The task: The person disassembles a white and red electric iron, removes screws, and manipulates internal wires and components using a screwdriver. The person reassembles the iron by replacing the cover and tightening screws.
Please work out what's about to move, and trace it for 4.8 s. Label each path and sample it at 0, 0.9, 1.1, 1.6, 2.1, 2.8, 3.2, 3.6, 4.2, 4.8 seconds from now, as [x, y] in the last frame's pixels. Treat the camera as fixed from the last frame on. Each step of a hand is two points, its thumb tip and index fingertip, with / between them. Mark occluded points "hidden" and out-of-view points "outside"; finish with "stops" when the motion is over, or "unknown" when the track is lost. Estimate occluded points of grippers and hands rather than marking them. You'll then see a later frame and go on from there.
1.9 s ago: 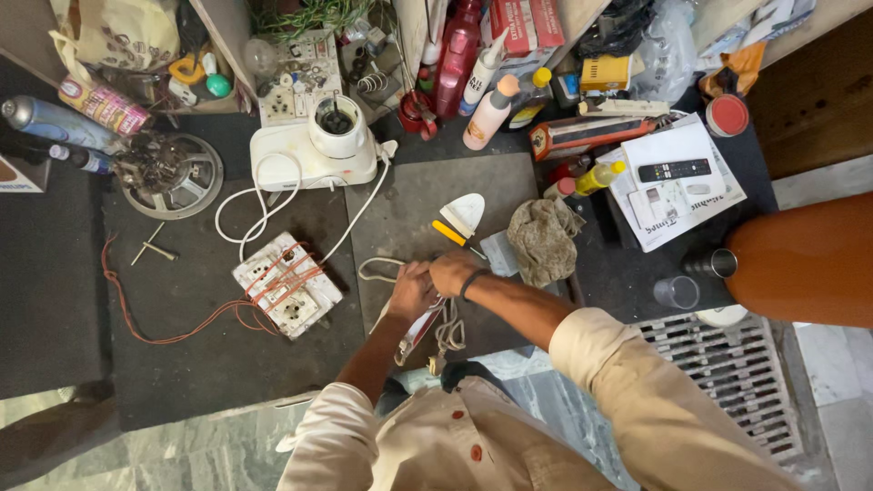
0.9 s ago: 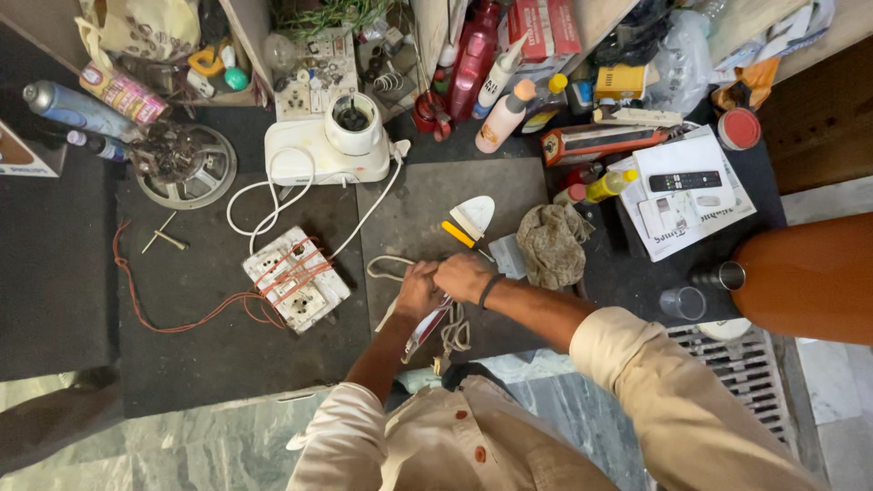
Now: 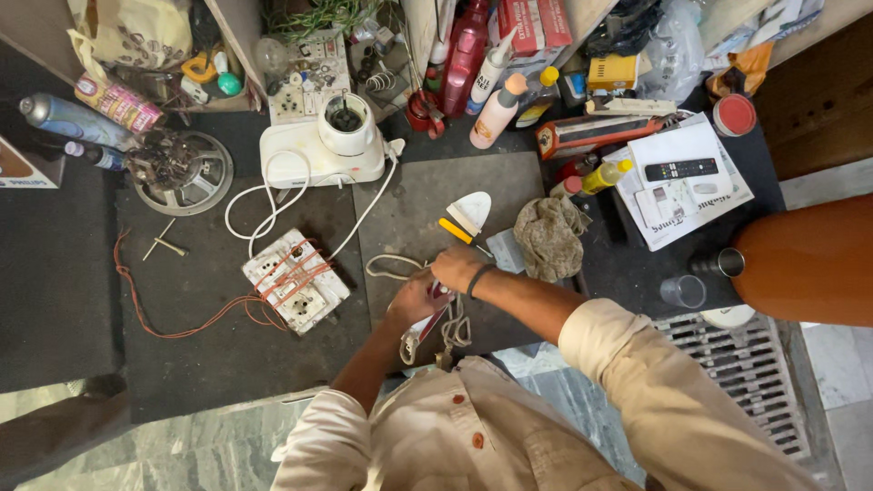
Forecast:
white and red electric iron: [424, 311] [426, 314] [425, 314] [424, 317] [424, 315] [422, 310] [423, 309] [423, 308] [413, 296] [416, 295]

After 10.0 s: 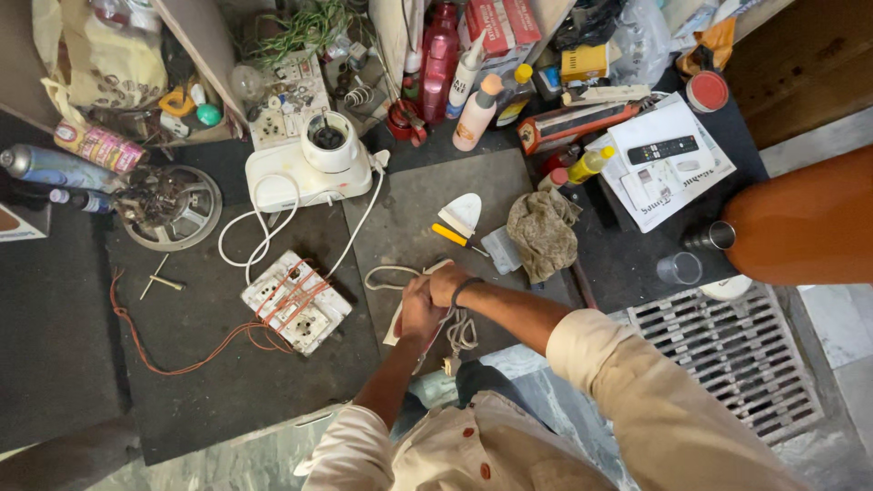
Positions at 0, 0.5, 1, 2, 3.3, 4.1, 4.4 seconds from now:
green-handled screwdriver: hidden hidden hidden hidden [495, 255] [453, 262] [453, 261]
left hand: [444, 302]/[441, 283] [446, 301]/[440, 281] [445, 301]/[439, 283] [452, 295]/[435, 273] [448, 290]/[433, 281] [402, 288]/[395, 272] [400, 281]/[392, 271]
right hand: [437, 297]/[440, 291] [438, 296]/[443, 293] [436, 297]/[444, 290] [464, 277]/[459, 271] [498, 248]/[497, 258] [439, 261]/[443, 271] [437, 259]/[431, 261]

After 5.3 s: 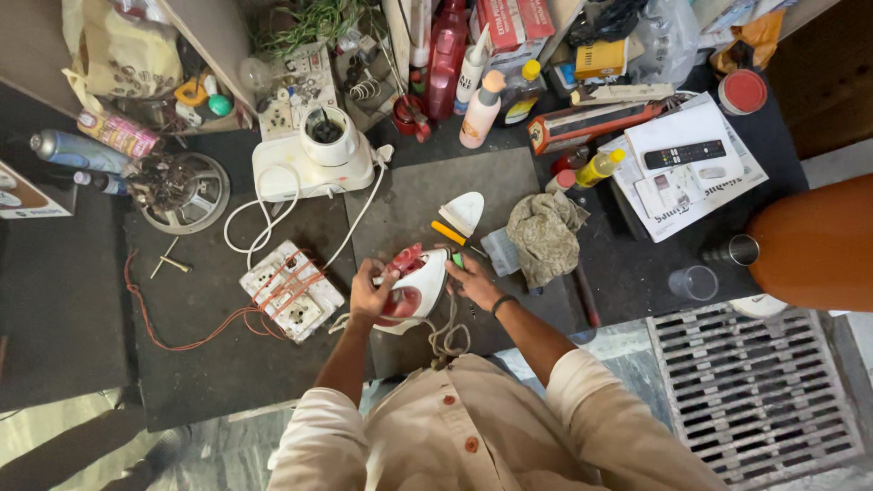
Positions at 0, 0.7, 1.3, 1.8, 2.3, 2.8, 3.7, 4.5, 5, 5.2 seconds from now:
white and red electric iron: [409, 288] [432, 287] [430, 289] [428, 292] [419, 295] [413, 286] [409, 290] [415, 288] stops
green-handled screwdriver: [458, 263] [481, 263] [479, 257] [469, 248] [463, 268] [450, 268] [453, 283] [457, 276] stops
left hand: [395, 273]/[384, 272] [446, 296]/[435, 270] [451, 289]/[441, 267] [453, 293]/[449, 270] [452, 294]/[450, 277] [449, 289]/[442, 266] [444, 291]/[443, 278] [448, 282]/[447, 268] [451, 288]/[458, 264] [451, 291]/[457, 267]
right hand: [445, 264]/[436, 250] [469, 252]/[463, 249] [466, 250]/[463, 249] [458, 241]/[454, 253] [452, 264]/[451, 270] [437, 270]/[438, 273] [445, 291]/[444, 277] [453, 284]/[447, 267] [450, 281]/[465, 267] [448, 286]/[466, 271]

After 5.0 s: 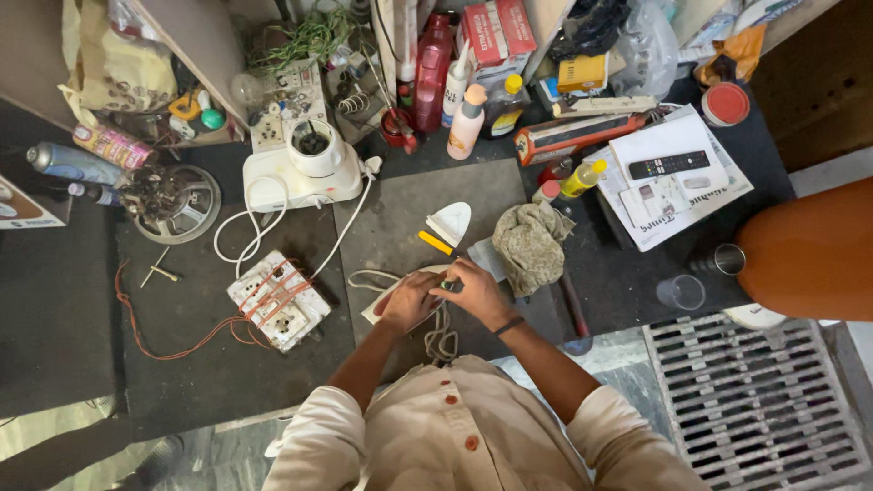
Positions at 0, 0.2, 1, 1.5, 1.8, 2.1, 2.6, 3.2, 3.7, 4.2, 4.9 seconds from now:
right hand: [434, 292]/[449, 278] [432, 297]/[449, 282] [432, 297]/[443, 283] [437, 300]/[429, 283] [438, 295]/[445, 279] [431, 294]/[449, 283] [434, 297]/[443, 280] [438, 296]/[448, 281] [440, 295]/[443, 281] [441, 299]/[442, 284] [437, 296]/[448, 279]

